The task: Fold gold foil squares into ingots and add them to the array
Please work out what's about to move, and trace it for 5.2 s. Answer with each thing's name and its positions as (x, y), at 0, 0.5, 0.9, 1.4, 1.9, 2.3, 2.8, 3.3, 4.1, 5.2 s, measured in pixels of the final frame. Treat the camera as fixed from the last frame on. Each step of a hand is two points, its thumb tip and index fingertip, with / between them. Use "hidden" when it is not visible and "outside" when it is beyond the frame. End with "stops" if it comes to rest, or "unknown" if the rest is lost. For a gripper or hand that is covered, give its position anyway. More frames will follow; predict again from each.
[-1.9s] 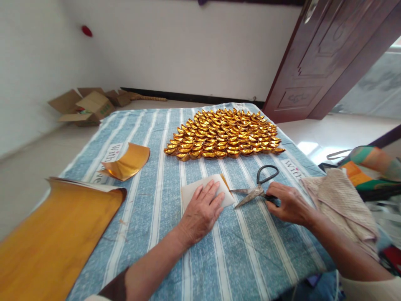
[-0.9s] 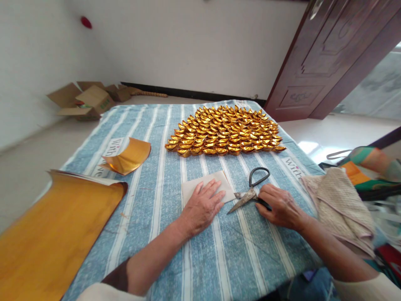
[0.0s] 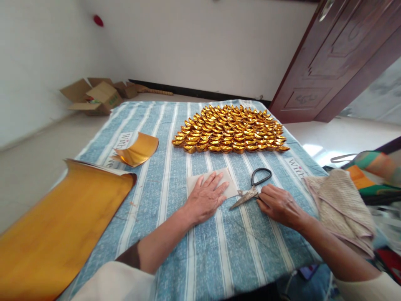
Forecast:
black-handled scissors: (253, 192) (256, 202) (249, 202) (248, 205) (247, 210) (244, 208) (238, 211) (231, 213) (220, 219) (209, 232)
right hand: (259, 198)/(263, 206) (264, 203)/(268, 212) (257, 200)/(261, 208) (256, 202)/(259, 209) (256, 205)/(261, 214) (255, 205)/(260, 214) (251, 208)/(257, 217) (247, 209)/(252, 218) (239, 210)/(243, 218) (231, 216)/(237, 225)

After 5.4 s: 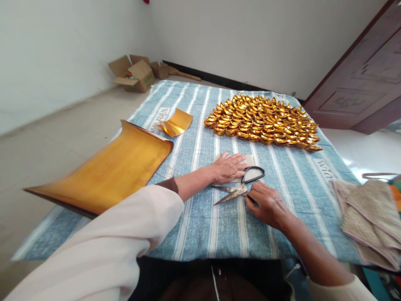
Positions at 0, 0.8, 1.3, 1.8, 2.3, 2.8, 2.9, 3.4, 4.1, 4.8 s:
black-handled scissors: (242, 189) (298, 174) (290, 170) stops
small gold foil piece: (236, 168) (235, 168) (235, 167) (232, 168) (228, 166) (214, 165) (202, 150) (169, 124) stops
left hand: (245, 174)/(249, 167) (230, 181)/(236, 168) (232, 159)/(230, 166) (231, 158)/(231, 162) (217, 158)/(219, 159) (201, 164)/(202, 163) (189, 149)/(189, 148) (162, 117)/(159, 119) (157, 115)/(151, 113) (148, 204)/(139, 198)
right hand: (248, 196)/(252, 205) (291, 177)/(296, 181) (255, 165)/(256, 156) (249, 164)/(247, 149) (239, 157)/(235, 145) (229, 154)/(227, 146) (228, 154)/(227, 149) (226, 157)/(224, 153) (226, 158)/(224, 154) (227, 162)/(226, 156)

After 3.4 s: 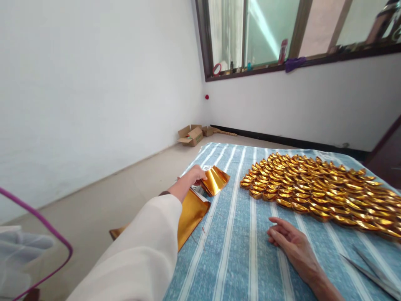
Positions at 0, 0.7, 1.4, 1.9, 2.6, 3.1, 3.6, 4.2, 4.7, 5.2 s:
large gold foil sheet: (190, 212) (190, 212) (169, 222) (194, 245) (228, 257) (231, 260) (249, 276) (280, 283) (282, 268) (283, 270)
left hand: (210, 174)/(207, 174) (207, 172)/(203, 169) (188, 272)/(181, 259) outside/(230, 288) outside outside unknown
right hand: (271, 229)/(267, 220) (271, 231)/(268, 221) (273, 236)/(271, 224) (272, 240)/(269, 226) (270, 282)/(257, 288) outside/(252, 287) outside outside (314, 255)/(312, 262) (322, 260)/(315, 237)

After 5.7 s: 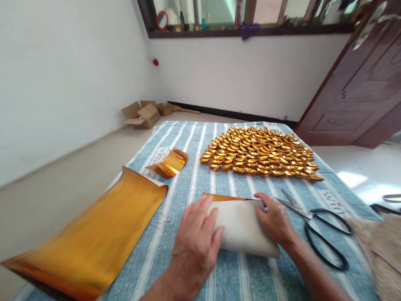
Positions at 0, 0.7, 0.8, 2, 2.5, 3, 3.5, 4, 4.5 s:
left hand: (217, 226)/(219, 211) (243, 247)/(233, 233) (243, 243)/(232, 232) (240, 238)/(232, 222) (241, 238)/(233, 217) (245, 236)/(232, 215) (243, 236)/(234, 217) (238, 245)/(232, 216) (233, 254)/(232, 217)
right hand: (260, 207)/(254, 196) (259, 206)/(254, 201) (259, 206)/(255, 200) (257, 204)/(257, 209) (257, 205)/(257, 211) (253, 208)/(257, 211) (245, 227)/(245, 226) (241, 240)/(246, 219) (246, 247)/(247, 220)

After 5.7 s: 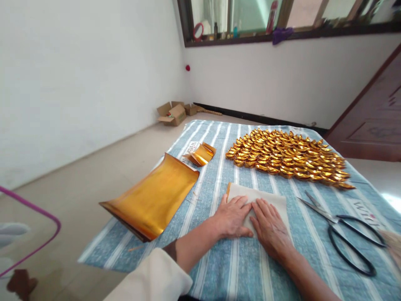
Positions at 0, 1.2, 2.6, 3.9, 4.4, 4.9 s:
black-handled scissors: (334, 222) (334, 222) (334, 222) (330, 229) (326, 230) (312, 220)
large gold foil sheet: (256, 211) (256, 214) (254, 206) (254, 200) (255, 199) (257, 196)
left hand: (254, 237)/(254, 206) (225, 229)/(231, 201) (253, 226)/(252, 207) (271, 215)/(266, 198) (274, 218)/(268, 199) (277, 216)/(268, 195)
right hand: (253, 218)/(251, 205) (254, 218)/(252, 207) (274, 232)/(278, 215) (341, 243)/(342, 247) (340, 246)/(338, 248) (327, 235)/(325, 237)

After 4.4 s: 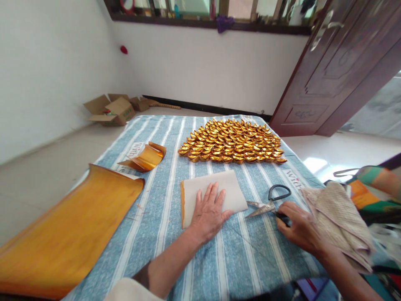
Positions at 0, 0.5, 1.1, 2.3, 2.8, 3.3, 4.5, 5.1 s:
black-handled scissors: (271, 207) (261, 201) (260, 201) (265, 208) (257, 208) (259, 214) (247, 215) (242, 217)
right hand: (280, 217)/(279, 219) (272, 210)/(270, 213) (266, 208)/(269, 214) (270, 215)/(275, 223) (261, 214)/(267, 223) (264, 219)/(269, 227) (252, 221)/(258, 232) (247, 223)/(254, 234)

